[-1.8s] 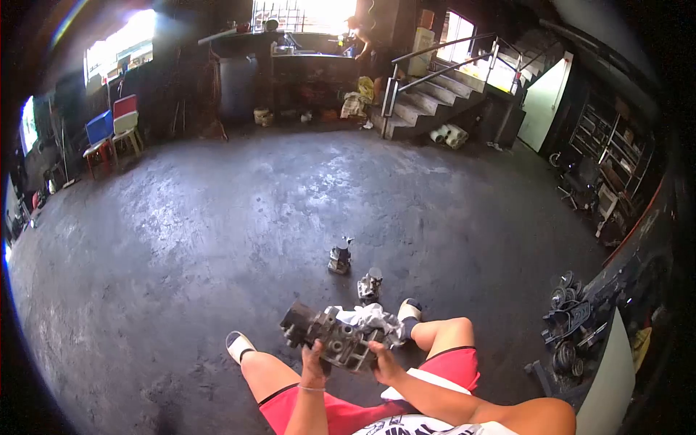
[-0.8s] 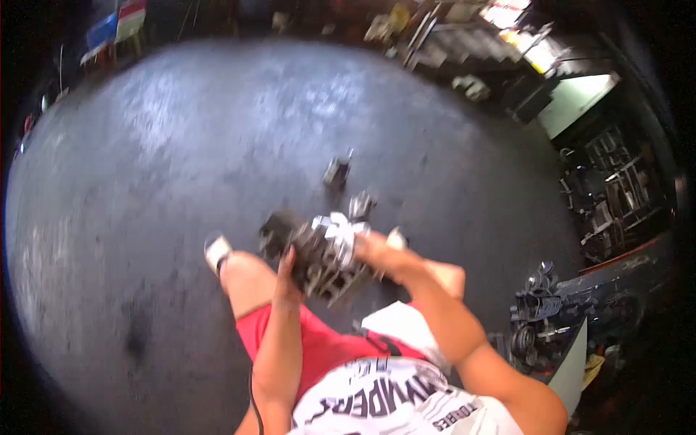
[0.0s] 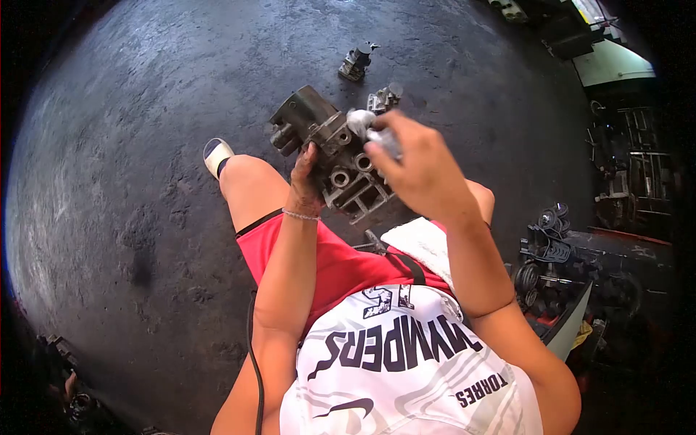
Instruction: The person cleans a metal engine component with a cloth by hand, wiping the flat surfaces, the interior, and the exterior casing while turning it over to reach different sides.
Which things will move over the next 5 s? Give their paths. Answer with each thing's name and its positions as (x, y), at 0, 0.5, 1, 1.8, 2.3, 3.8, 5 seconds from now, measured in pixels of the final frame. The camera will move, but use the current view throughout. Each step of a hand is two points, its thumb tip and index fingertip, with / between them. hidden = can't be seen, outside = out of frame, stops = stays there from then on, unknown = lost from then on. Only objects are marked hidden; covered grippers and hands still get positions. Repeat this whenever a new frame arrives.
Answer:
large metal engine valve housing: (329, 152) (326, 157) (335, 157) (332, 159) (347, 165) (319, 148) (336, 154)
grease-stained gray-white cloth: (373, 130) (353, 136) (376, 137) (337, 118) (364, 130) (375, 148) (415, 148)
left hand: (310, 145)/(336, 124) (308, 145)/(326, 124) (314, 148)/(330, 126) (321, 147)/(326, 123) (340, 160)/(342, 131) (290, 137)/(320, 119) (304, 139)/(326, 126)
right hand: (379, 139)/(384, 132) (357, 150)/(357, 142) (382, 150)/(378, 141) (341, 141)/(348, 123) (366, 142)/(361, 137) (380, 193)/(388, 174) (422, 142)/(423, 146)

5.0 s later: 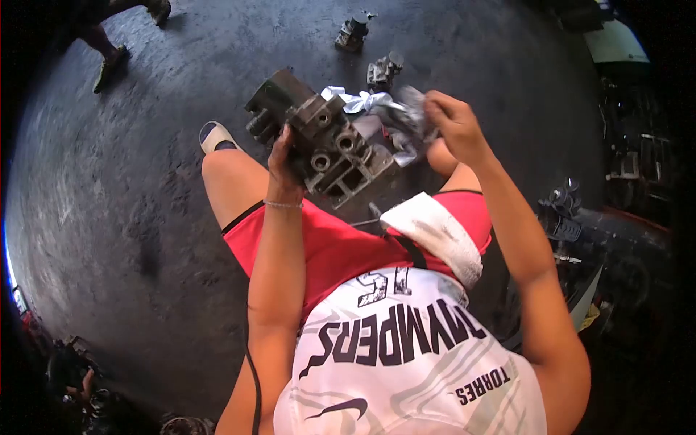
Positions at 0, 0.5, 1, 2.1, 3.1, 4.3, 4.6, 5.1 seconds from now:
large metal engine valve housing: (319, 136) (297, 128) (290, 125) (287, 117) (282, 114) (371, 150) (353, 150) (338, 163)
grease-stained gray-white cloth: (409, 125) (350, 151) (349, 154) (332, 74) (356, 78) (417, 160) (409, 158) (477, 122)
left hand: (281, 124)/(308, 106) (260, 119)/(293, 98) (253, 111)/(286, 91) (250, 116)/(274, 91) (243, 118)/(268, 91) (316, 119)/(297, 82) (365, 201)/(338, 148) (306, 179)/(338, 148)
right hand: (416, 118)/(418, 122) (347, 201)/(347, 194) (329, 124)/(340, 87) (341, 123)/(341, 92) (318, 136)/(323, 90) (414, 207)/(371, 160) (389, 204)/(373, 148) (494, 127)/(482, 106)

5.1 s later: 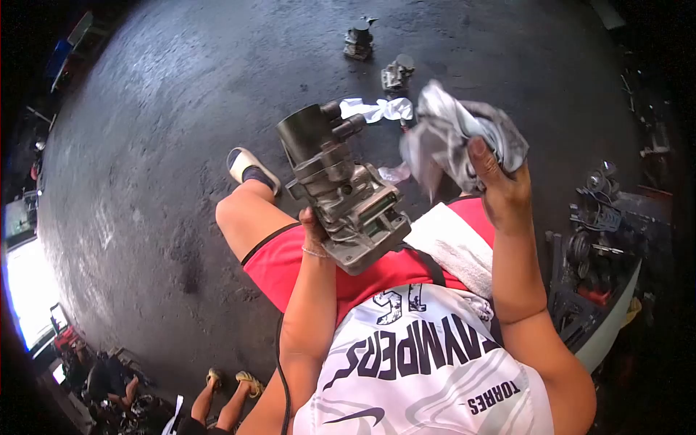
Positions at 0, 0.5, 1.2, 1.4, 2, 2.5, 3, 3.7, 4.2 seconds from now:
large metal engine valve housing: (340, 188) (341, 191) (347, 201) (363, 210) (364, 201) (367, 206) (371, 236) (391, 218) (375, 215)
grease-stained gray-white cloth: (457, 136) (322, 133) (319, 152) (312, 175) (347, 156) (364, 160) (353, 179) (350, 178) (391, 147)
left hand: (308, 210)/(342, 172) (297, 206)/(344, 166) (311, 206)/(356, 172) (327, 212)/(374, 193) (331, 203)/(372, 184) (322, 208)/(381, 187) (325, 224)/(391, 198) (381, 240)/(386, 209) (342, 209)/(379, 201)
right hand: (474, 141)/(463, 114) (296, 134)/(309, 113) (356, 147)/(331, 108) (361, 179)/(342, 125) (394, 154)/(366, 136) (406, 175)/(384, 170) (368, 189)/(346, 145) (356, 174)/(334, 173) (410, 164)/(352, 148)

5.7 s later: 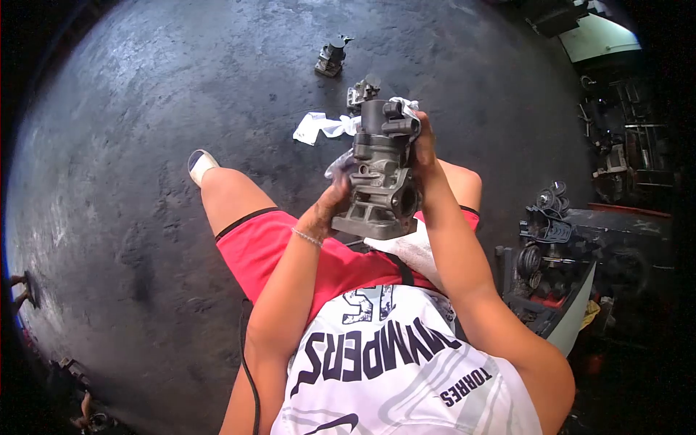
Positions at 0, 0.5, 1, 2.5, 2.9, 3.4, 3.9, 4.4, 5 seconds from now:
large metal engine valve housing: (383, 169) (374, 176) (363, 173) (307, 160) (317, 153) (310, 160) (303, 167) (297, 174) (303, 184)
grease-stained gray-white cloth: (407, 111) (392, 105) (367, 142) (307, 157) (313, 140) (302, 152) (292, 164) (283, 175) (314, 157)
left hand: (345, 182)/(373, 170) (371, 204)/(388, 183) (365, 202)/(376, 177) (321, 194)/(326, 157) (322, 169)/(323, 147) unknown
right hand: (411, 109)/(380, 112) (407, 103)/(358, 111) (361, 164)/(346, 120) (299, 334)/(253, 318) outside unknown

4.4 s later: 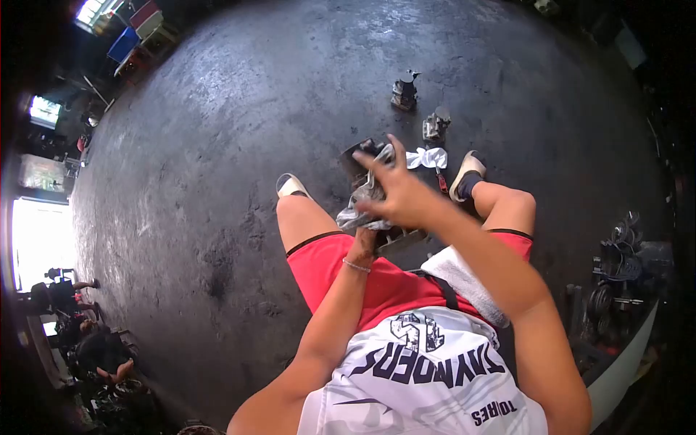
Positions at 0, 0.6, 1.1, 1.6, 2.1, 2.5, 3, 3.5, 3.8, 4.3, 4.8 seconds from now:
large metal engine valve housing: (378, 196) (383, 205) (382, 216) (369, 224) (354, 220) (374, 231) (392, 235) (398, 204) (392, 205) (420, 193) (418, 194)
grease-stained gray-white cloth: (367, 196) (391, 181) (388, 200) (404, 179) (372, 188) (398, 151) (414, 187) (405, 179) (386, 166) hidden hidden
left hand: (379, 208)/(388, 191) (388, 221)/(388, 203) (357, 242)/(388, 210) (350, 232)/(401, 223) (332, 236)/(388, 203) (341, 257)/(398, 218) (374, 255)/(407, 207) (406, 221)/(393, 206) (408, 216)/(384, 200) (410, 218)/(403, 188) (360, 177)/(394, 184)
right hand: (367, 198)/(366, 150) (424, 157)/(399, 138) (383, 185)/(378, 163) (405, 162)/(388, 170) (371, 192)/(374, 159) (384, 153)/(359, 163) (408, 188)/(388, 173) (411, 188)/(407, 168) (376, 193)/(384, 147) (432, 179)/(438, 172) (466, 163)/(434, 156)

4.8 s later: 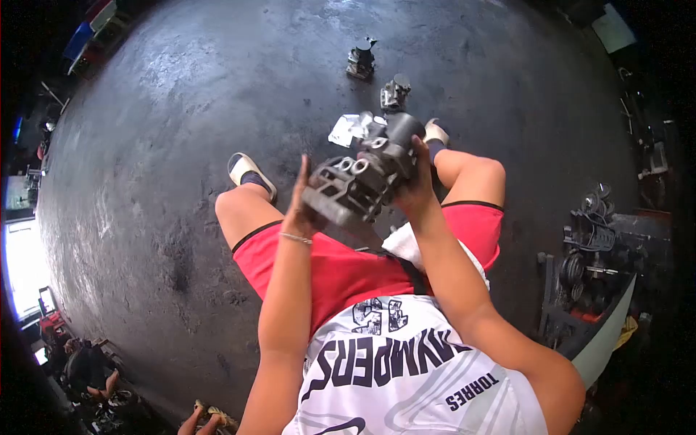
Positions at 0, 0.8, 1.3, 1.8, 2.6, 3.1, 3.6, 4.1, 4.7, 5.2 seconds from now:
large metal engine valve housing: (364, 172) (363, 194) (355, 177) (322, 165) (307, 150) (318, 157) (323, 163) (323, 192) (302, 178) (303, 172)
grease-stained gray-white cloth: hidden (407, 143) (286, 231) (338, 196) (312, 187) (362, 148) (365, 160) (371, 189) (321, 195) (333, 164)
left hand: (300, 158)/(338, 162) (312, 190)/(352, 189) (320, 192)/(363, 192) (297, 182)/(334, 167) (291, 179)/(315, 160) (296, 178)/(318, 158) (292, 179)/(312, 167) (311, 219)/(302, 174) (272, 185)/(300, 158) (276, 173)/(305, 149)
right hand: (417, 137)/(380, 130) (405, 175)/(406, 121) (312, 257)/(307, 242) (367, 203)/(346, 192) (311, 210)/(310, 194) (377, 146)/(355, 148) (376, 167)/(344, 165) (378, 193)/(346, 190) (328, 191)/(321, 168) (315, 206)/(323, 192)

